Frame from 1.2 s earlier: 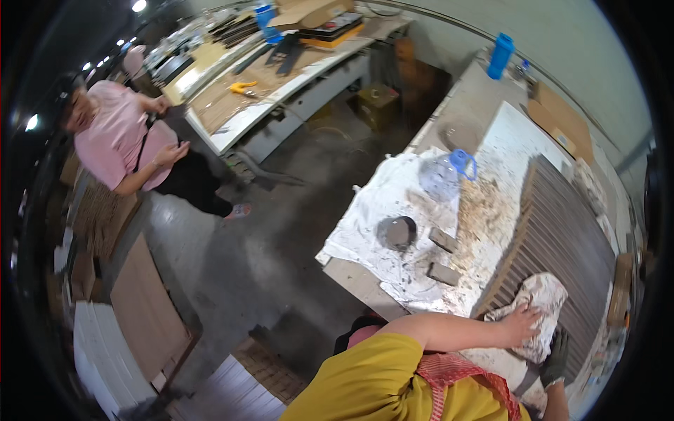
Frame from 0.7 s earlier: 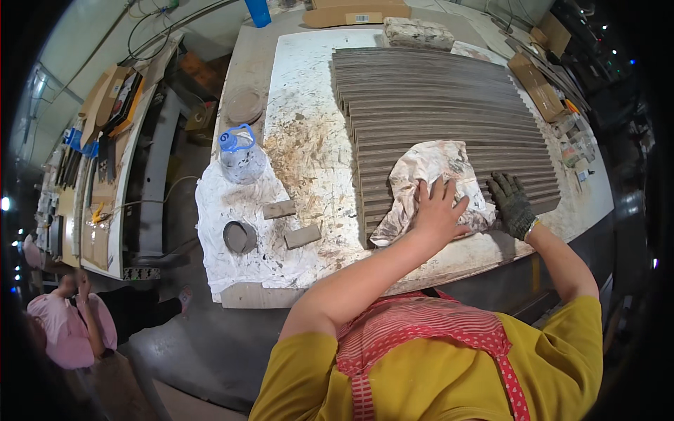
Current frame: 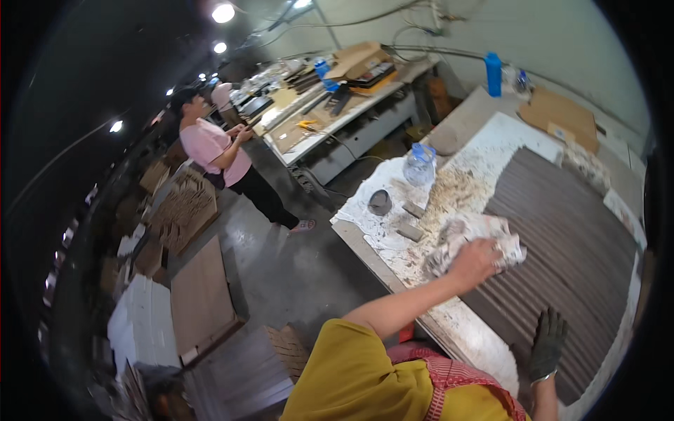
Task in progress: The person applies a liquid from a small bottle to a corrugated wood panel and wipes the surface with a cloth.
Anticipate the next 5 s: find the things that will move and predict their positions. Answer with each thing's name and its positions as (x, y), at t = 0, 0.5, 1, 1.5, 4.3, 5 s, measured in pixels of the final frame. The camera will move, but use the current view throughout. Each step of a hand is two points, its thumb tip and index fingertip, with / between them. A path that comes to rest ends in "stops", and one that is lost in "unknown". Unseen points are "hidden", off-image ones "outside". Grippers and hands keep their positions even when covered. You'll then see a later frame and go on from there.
stained white cloth: (476, 242) (470, 228) (557, 252) (479, 170) (571, 369) (569, 349)
left hand: (493, 271)/(496, 255) (469, 240)/(465, 220) (550, 268)/(561, 251) (485, 182)/(485, 168) (582, 340)/(574, 348) (582, 319)/(586, 322)
right hand: (517, 350)/(548, 312) (520, 343)/(550, 303) (590, 295)/(603, 278) (591, 298)/(602, 283) (559, 402)/(582, 386) (609, 342)/(601, 324)

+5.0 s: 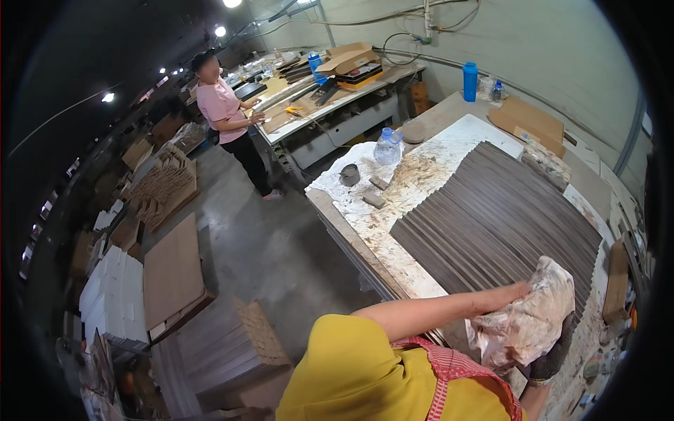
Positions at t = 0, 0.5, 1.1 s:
stained white cloth: (524, 319) (512, 327) (539, 351)
left hand: (534, 285)/(541, 296) (532, 277)/(540, 305) (554, 320)/(554, 319)
right hand: (569, 318)/(559, 300) (517, 341)/(516, 322) (544, 377)/(554, 359)

